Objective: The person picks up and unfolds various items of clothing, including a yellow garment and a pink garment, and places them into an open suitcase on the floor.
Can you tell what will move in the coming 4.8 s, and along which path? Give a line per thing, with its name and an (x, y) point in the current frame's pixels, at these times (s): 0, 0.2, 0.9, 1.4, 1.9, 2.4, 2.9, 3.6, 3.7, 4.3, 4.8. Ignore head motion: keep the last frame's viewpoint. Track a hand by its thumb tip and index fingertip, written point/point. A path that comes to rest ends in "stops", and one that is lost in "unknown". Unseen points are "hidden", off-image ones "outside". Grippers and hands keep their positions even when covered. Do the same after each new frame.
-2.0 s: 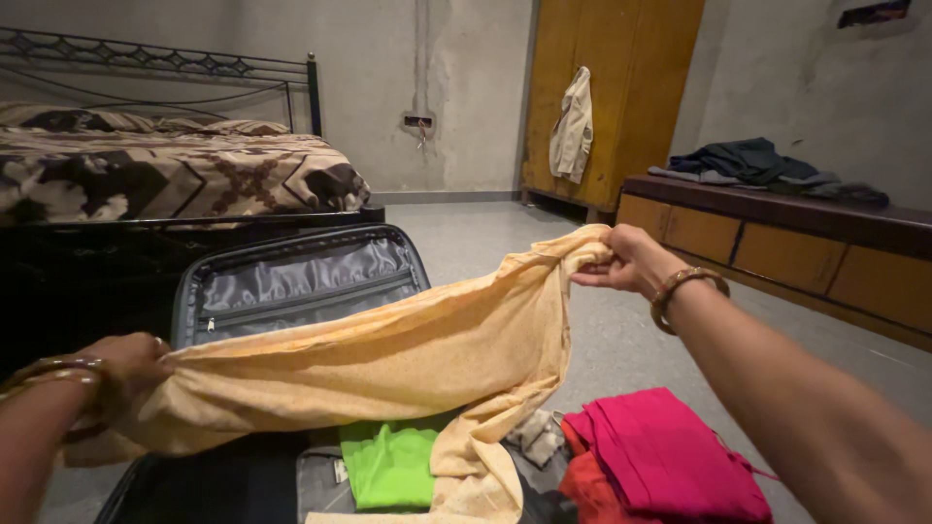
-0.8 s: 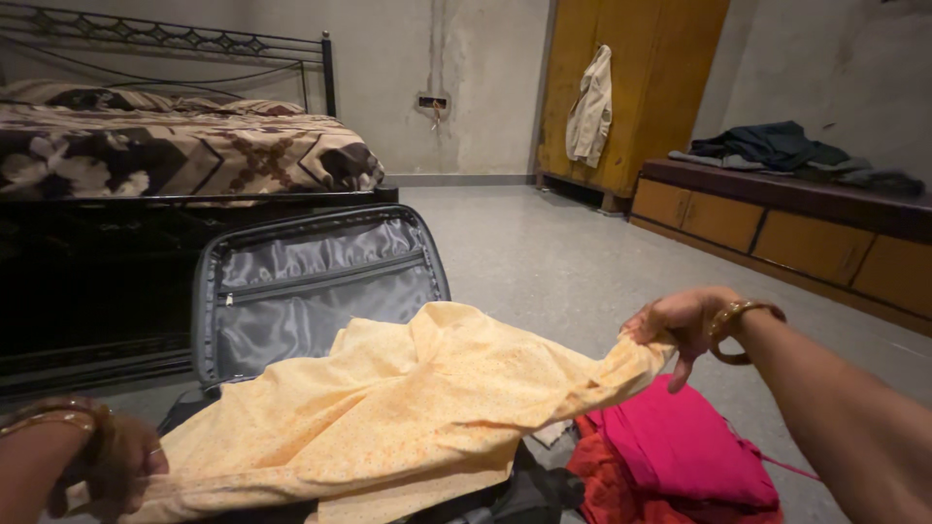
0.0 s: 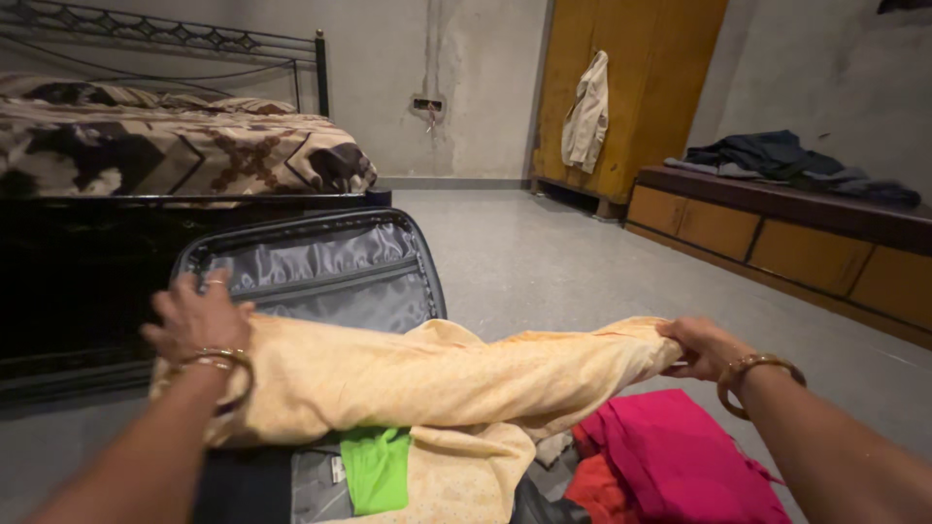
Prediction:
pale yellow patterned garment: (422, 378) (440, 385) (419, 376) (442, 379) (436, 379) (443, 367) (441, 345) (413, 367) (423, 374) (425, 384) (429, 386)
left hand: (242, 310)/(221, 282) (331, 339)/(316, 314) (525, 362)/(488, 314) (534, 512)/(505, 494) (530, 478)/(504, 464) (433, 368)/(422, 382) (380, 257)/(388, 257) (295, 328)/(293, 327) (299, 367)/(287, 368) (264, 355)/(254, 352) (330, 362)/(309, 338)
right hand: (657, 325)/(654, 333) (656, 326)/(654, 333) (629, 236)/(627, 239) (631, 234)/(632, 231) (623, 242)/(614, 239) (640, 257)/(626, 253) (653, 269)/(652, 278) (673, 289)/(664, 292) (678, 293)/(670, 297) (681, 306)/(671, 308) (685, 307)/(672, 304)

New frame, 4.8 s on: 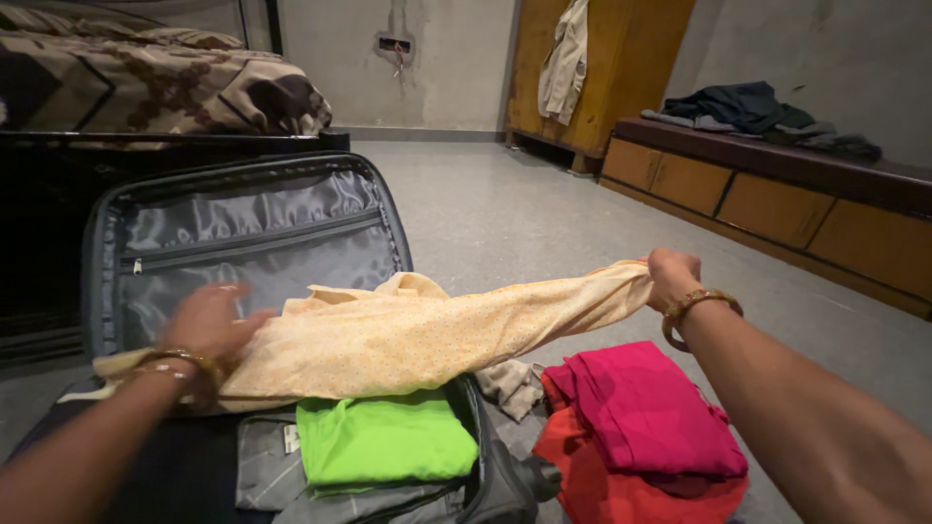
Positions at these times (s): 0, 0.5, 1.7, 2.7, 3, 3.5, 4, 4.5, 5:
pale yellow patterned garment: (382, 345) (380, 346) (341, 354) (338, 357) (353, 350) (335, 345) (305, 328) (251, 220) (330, 269)
left hand: (268, 321)/(244, 295) (553, 389)/(491, 294) (446, 310)/(456, 326) (459, 333)/(439, 318) (471, 409)/(427, 317) (419, 355)/(391, 348) (344, 336)/(351, 366) (241, 235)/(286, 234) (389, 328)/(371, 303)
right hand: (654, 259)/(641, 256) (656, 216)/(647, 211) (485, 281)/(503, 303) (478, 325)/(476, 340) (495, 313)/(483, 325) (424, 253)/(409, 281) (476, 286)/(461, 306) (394, 274)/(390, 293) (427, 167)/(372, 223)

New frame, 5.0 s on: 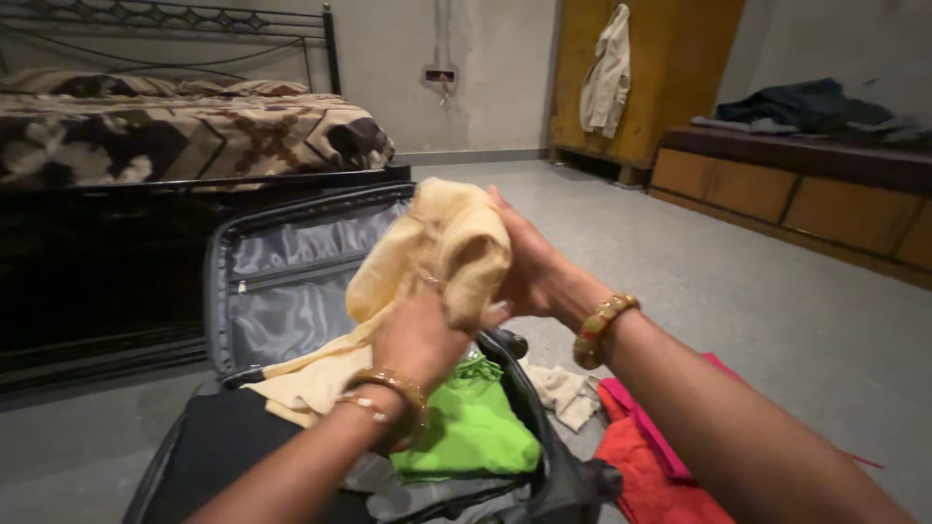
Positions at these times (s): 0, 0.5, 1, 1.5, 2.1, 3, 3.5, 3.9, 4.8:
pale yellow patterned garment: (408, 284) (438, 367) (469, 381) (469, 382) (469, 377) (457, 344) (497, 305) (580, 320) (606, 322)
left hand: (459, 335)/(441, 314) (568, 453)/(555, 369) (487, 331)/(476, 311) (475, 321)/(484, 289) (423, 275)/(423, 268) (390, 273)/(378, 262) (447, 267)/(456, 286) (522, 318)/(558, 341) (543, 371)/(599, 392)
right hand: (491, 193)/(442, 243) (580, 364)/(574, 366) (596, 386)/(577, 352) (590, 361)/(580, 346) (596, 377)/(572, 349) (581, 270)/(553, 256) (620, 146)/(606, 141) (653, 136)/(638, 127) (661, 135)/(645, 131)

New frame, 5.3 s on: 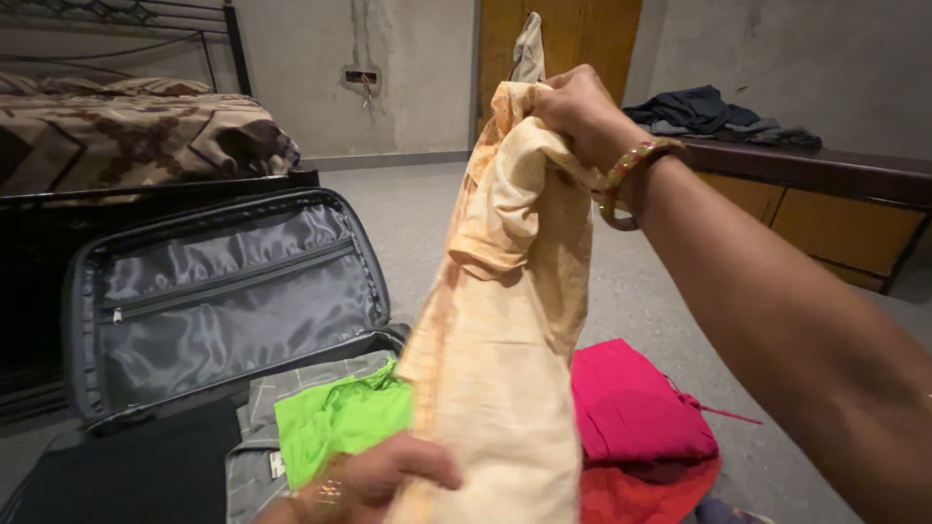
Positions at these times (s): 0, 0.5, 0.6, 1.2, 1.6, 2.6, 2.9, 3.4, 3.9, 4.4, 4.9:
pale yellow patterned garment: (495, 320) (336, 433) (323, 430) (257, 475) (255, 472) (258, 503) (255, 509) (227, 513) (227, 513) (227, 513) (233, 500)
left hand: (438, 467)/(458, 462) (173, 466)/(172, 484) (167, 459)/(165, 479) (147, 419)/(169, 466) (164, 431)/(173, 471) outside/(280, 435) outside/(200, 462) outside/(175, 465) outside/(174, 466) outside/(177, 465) (221, 433)/(173, 406)
right hand: (528, 100)/(522, 115) (487, 305)/(490, 303) (488, 310)/(491, 308) (210, 339)/(247, 334) (212, 306)/(238, 335) outside/(314, 423) outside/(322, 416) outside/(232, 463) (238, 497)/(235, 451) (235, 512)/(234, 461) (254, 433)/(250, 410)

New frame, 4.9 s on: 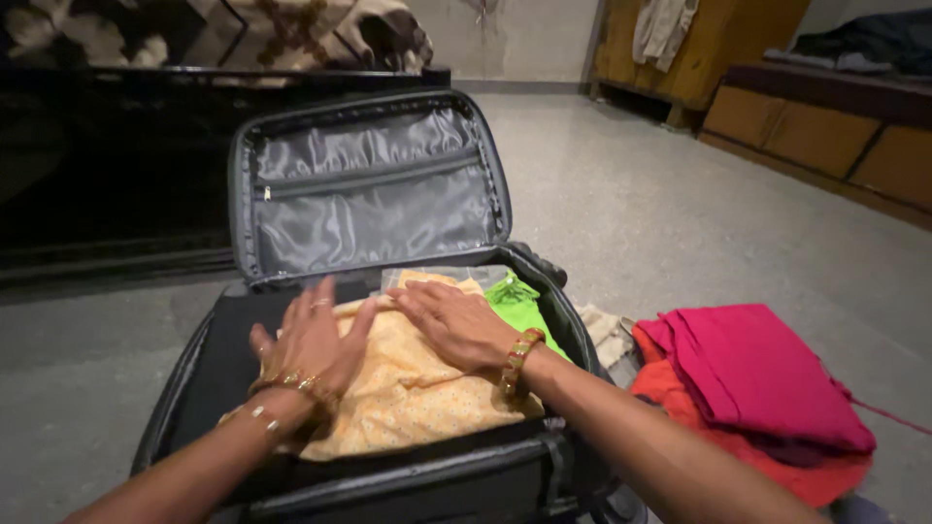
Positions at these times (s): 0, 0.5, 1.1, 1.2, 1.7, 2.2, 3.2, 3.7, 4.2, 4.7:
pale yellow patterned garment: (390, 371) (400, 354) (404, 358) (401, 359) (403, 358) (407, 366) (420, 365) (420, 377) (419, 374) (427, 365)
left hand: (376, 311)/(330, 281) (428, 288)/(410, 275) (416, 296)/(404, 277) (416, 302)/(405, 280) (417, 304)/(406, 279) (420, 304)/(406, 280) (415, 333)/(388, 301) (421, 355)/(410, 314) (380, 333)/(339, 303) (350, 332)/(306, 305)
right hand: (409, 316)/(397, 296) (422, 302)/(416, 288) (419, 294)/(412, 286) (417, 295)/(412, 286) (413, 292)/(413, 283) (415, 291)/(412, 282) (461, 311)/(454, 288) (441, 352)/(432, 314) (476, 319)/(512, 282) (460, 303)/(446, 303)

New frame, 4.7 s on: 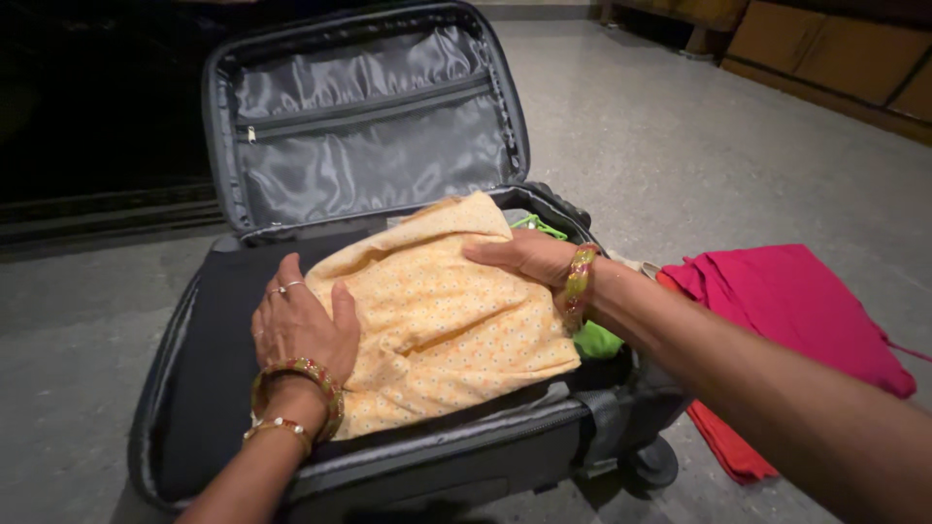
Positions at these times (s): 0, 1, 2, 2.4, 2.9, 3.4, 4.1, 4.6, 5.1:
pale yellow patterned garment: (430, 320) (322, 90) (290, 323) (316, 331) (299, 336) (293, 308) (322, 334) (320, 325) (308, 320)
left hand: (340, 285)/(288, 256) (225, 256)/(342, 279) (183, 210)/(177, 215) (308, 298)/(291, 259) (292, 302)/(281, 263) (377, 400)/(381, 309) (324, 302)/(304, 264) (320, 311)/(287, 270) (345, 301)/(329, 255)
right hand: (465, 249)/(449, 250) (395, 71)/(363, 64) (324, 307)/(337, 306) (303, 366)/(323, 292) (315, 339)/(353, 309) (280, 267)/(270, 247) (296, 262)/(287, 229) (312, 288)/(307, 251) (351, 316)/(351, 268)

